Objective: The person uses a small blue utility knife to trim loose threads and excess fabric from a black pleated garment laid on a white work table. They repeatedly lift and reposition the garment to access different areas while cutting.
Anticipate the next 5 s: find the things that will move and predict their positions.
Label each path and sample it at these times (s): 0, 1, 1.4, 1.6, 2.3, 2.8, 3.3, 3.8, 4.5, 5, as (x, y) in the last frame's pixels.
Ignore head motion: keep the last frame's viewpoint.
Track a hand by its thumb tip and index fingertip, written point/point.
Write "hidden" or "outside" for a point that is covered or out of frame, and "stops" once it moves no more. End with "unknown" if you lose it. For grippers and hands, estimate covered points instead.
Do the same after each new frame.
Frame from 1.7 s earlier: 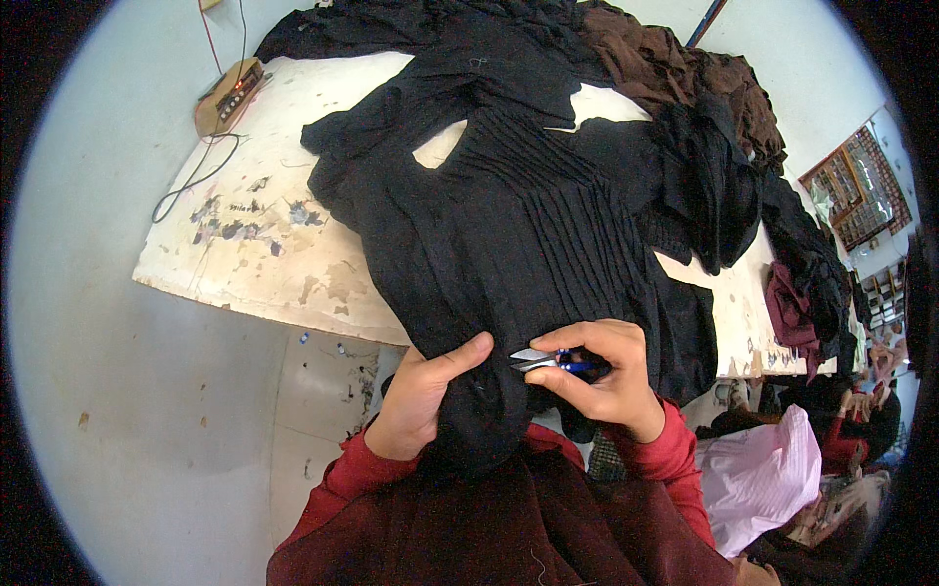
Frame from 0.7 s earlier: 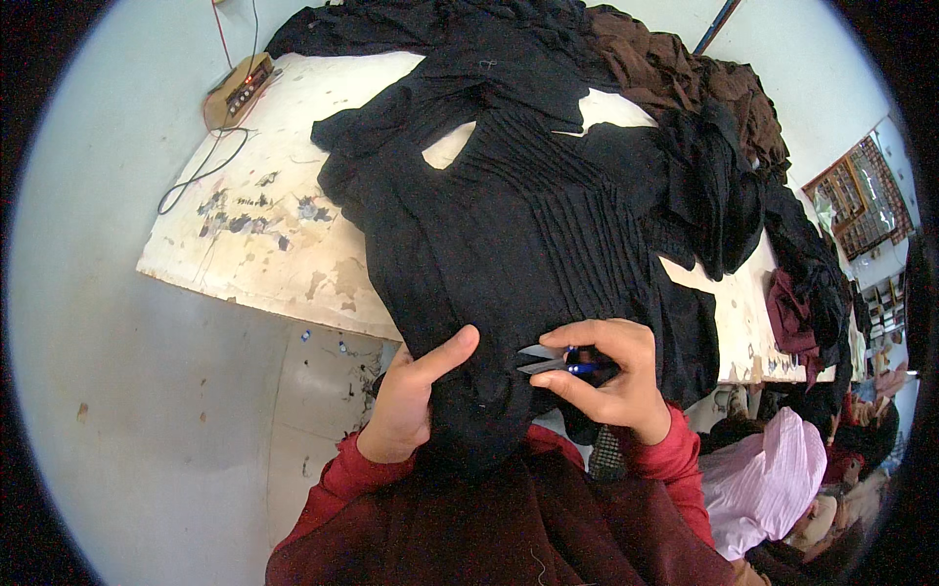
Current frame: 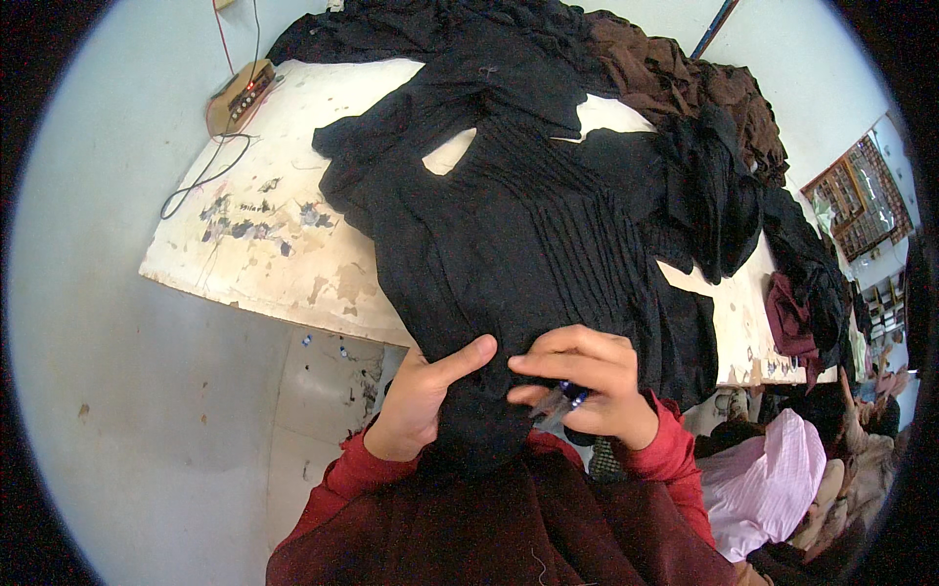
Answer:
blue thread snips: (559, 401) (562, 343) (557, 359) (554, 359) (627, 245) (584, 264) (592, 302) (597, 328) (558, 419) (538, 454)
black pleated garment: (525, 268) (534, 269) (533, 269) (536, 270) (532, 268) (525, 262) (563, 179) (536, 264) (534, 260) (549, 263)
left hand: (487, 342)/(481, 298) (508, 371)/(511, 347) (499, 372)/(494, 326) (501, 372)/(497, 331) (403, 318)/(383, 276) (446, 280)/(465, 263) (269, 85)/(276, 98) (429, 302)/(422, 242) (464, 413)/(472, 411) (492, 391)/(517, 379)
right hand: (519, 394)/(519, 359) (510, 345)/(515, 320) (531, 372)/(539, 339) (527, 372)/(535, 343) (588, 235)/(613, 207) (546, 243)/(550, 234) (821, 190)/(815, 181) (581, 331)/(604, 282) (526, 423)/(526, 386) (515, 448)/(500, 424)

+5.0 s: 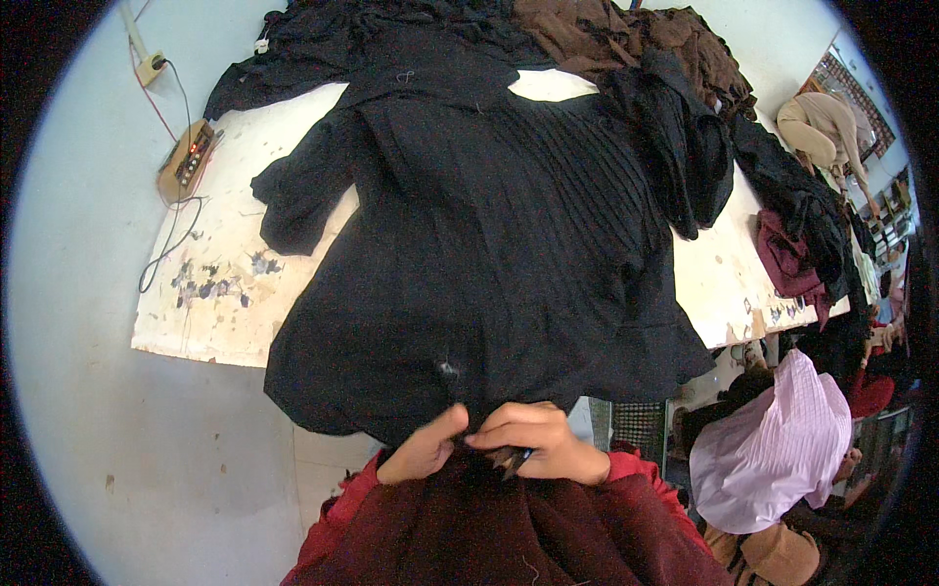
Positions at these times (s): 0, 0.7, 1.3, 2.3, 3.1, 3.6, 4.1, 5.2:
blue thread snips: (515, 460) (544, 344) (551, 330) (553, 341) (524, 343) (509, 353) (502, 353) (502, 362)
black pleated garment: (491, 261) (488, 268) (487, 262) (478, 262) (476, 263) (474, 267) stops
left hand: (453, 405)/(486, 385) (484, 377)/(507, 371) (487, 379)/(507, 368) (468, 370)/(501, 368) (467, 371)/(505, 366) (471, 381)/(488, 361) (471, 381)/(480, 365) (433, 362)/(477, 350)
right hand: (493, 455)/(466, 436) (521, 349)/(531, 323) (527, 331)/(533, 315) (504, 351)/(503, 322) (502, 354)/(509, 333) (491, 367)/(496, 340) (484, 366)/(488, 343) (476, 359)/(448, 333)

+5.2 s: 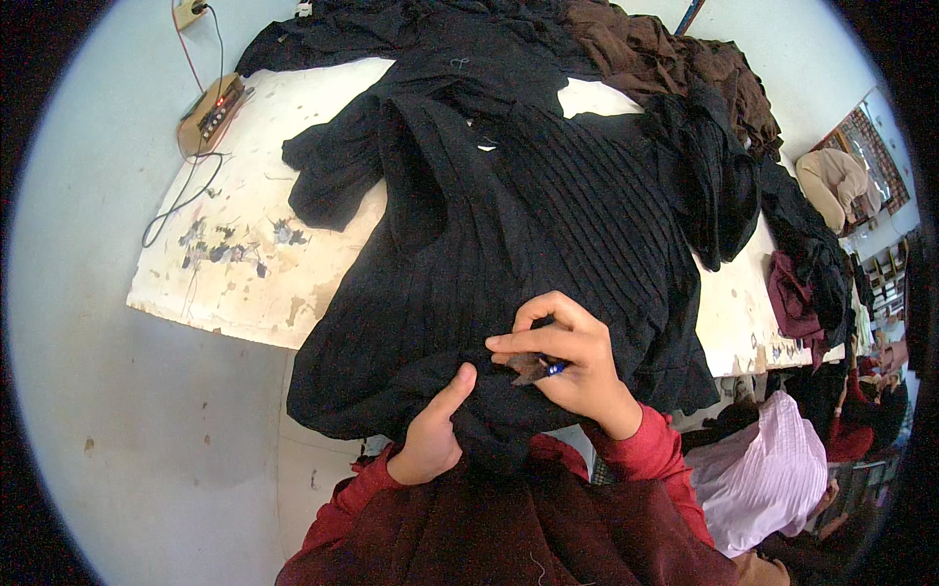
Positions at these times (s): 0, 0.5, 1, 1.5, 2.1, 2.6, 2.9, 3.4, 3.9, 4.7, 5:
blue thread snips: (541, 369) (551, 362) (545, 362) (545, 363) (549, 361) (608, 303) (529, 381) (549, 370) (538, 369) (550, 347) (540, 394)
left hand: (466, 361)/(508, 352) (468, 367)/(513, 357) (472, 371)/(510, 355) (466, 377)/(485, 362) (469, 371)/(511, 356) (472, 382)/(480, 364) (484, 391)/(473, 357) (483, 387)/(475, 361) (482, 387)/(480, 363) (488, 389)/(475, 358) (491, 408)/(509, 386)
right hand: (512, 363)/(493, 334) (522, 377)/(533, 343) (516, 375)/(532, 347) (521, 374)/(532, 351) (522, 363)/(531, 346) (556, 296)/(558, 278) (509, 372)/(483, 347) (518, 382)/(531, 349) (508, 376)/(521, 352) (516, 332)/(513, 315) (510, 376)/(505, 355)

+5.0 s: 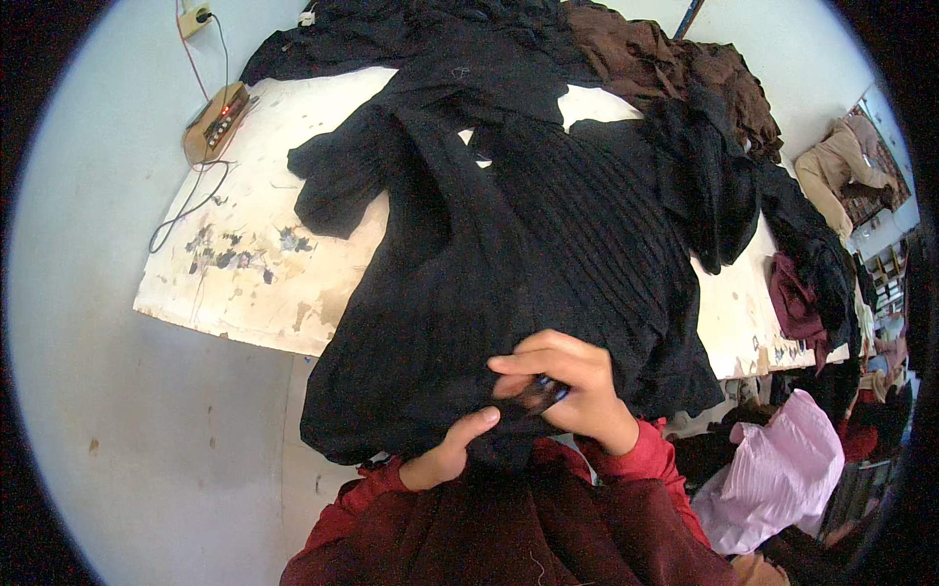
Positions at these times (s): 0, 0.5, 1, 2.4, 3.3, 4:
blue thread snips: (541, 396) (551, 379) (572, 375) (564, 346) (544, 394) (552, 379)
left hand: (494, 410)/(512, 389) (474, 407)/(497, 376) (476, 379)/(489, 357) (483, 384)/(500, 360) (479, 393)/(473, 363) (489, 399)/(479, 366)
right hand: (512, 378)/(507, 357) (497, 383)/(526, 328) (509, 387)/(510, 341) (527, 367)/(536, 329) (503, 390)/(492, 351) (524, 388)/(534, 364)

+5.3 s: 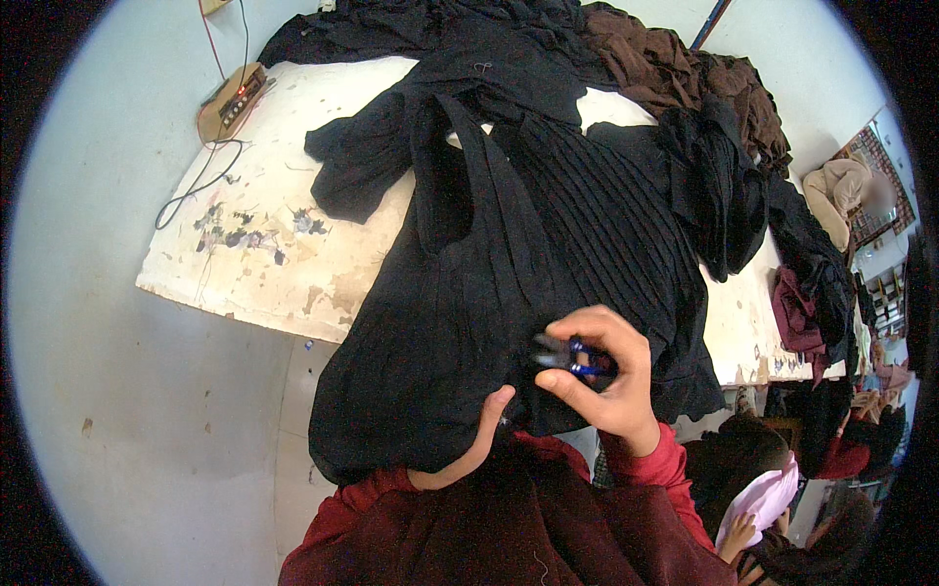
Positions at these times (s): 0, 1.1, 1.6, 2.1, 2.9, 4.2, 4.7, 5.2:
blue thread snips: (572, 357) (543, 374) (536, 441) (583, 377) (547, 387) (565, 361) (537, 384) (536, 382)
left hand: (496, 392)/(480, 349) (506, 407)/(492, 363) (507, 435)/(499, 393) (484, 393)/(461, 354) (485, 395)/(465, 358) (472, 388)/(466, 356) (464, 385)/(477, 352) (465, 384)/(478, 351)
right hand: (535, 374)/(548, 335) (525, 381)/(535, 361) (496, 431)/(482, 404) (537, 380)/(542, 338) (520, 398)/(532, 372) (527, 388)/(533, 332) (512, 396)/(526, 372) (512, 390)/(526, 371)

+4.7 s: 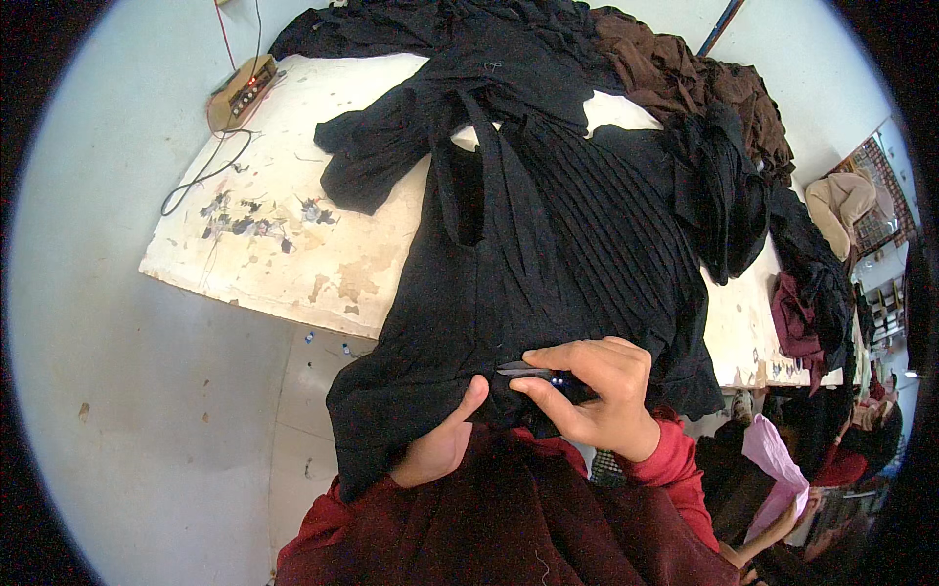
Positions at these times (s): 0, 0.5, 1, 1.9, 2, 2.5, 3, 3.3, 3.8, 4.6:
blue thread snips: (543, 375) (541, 373) (548, 394) (535, 408) (592, 345) (549, 262) (567, 344) (626, 314) (609, 327) (591, 312)
black pleated garment: (536, 284) (533, 285) (541, 285) (546, 291) (541, 290) (548, 282) (577, 271) stops
left hand: (468, 377)/(481, 345) (469, 376)/(482, 344) (503, 405)/(487, 364) (482, 407)/(484, 370) (475, 409)/(474, 382) (439, 452)/(429, 427) (525, 317)/(540, 276) (498, 318)/(500, 320) (507, 319)/(510, 324) (519, 315)/(516, 333)
right hand: (518, 386)/(532, 363) (518, 380)/(532, 362) (500, 395)/(493, 352) (501, 392)/(497, 375) (559, 319)/(555, 316) (526, 283)/(505, 225) (542, 341)/(536, 279) (595, 298)/(611, 272) (562, 326)/(558, 281) (551, 313)/(560, 298)

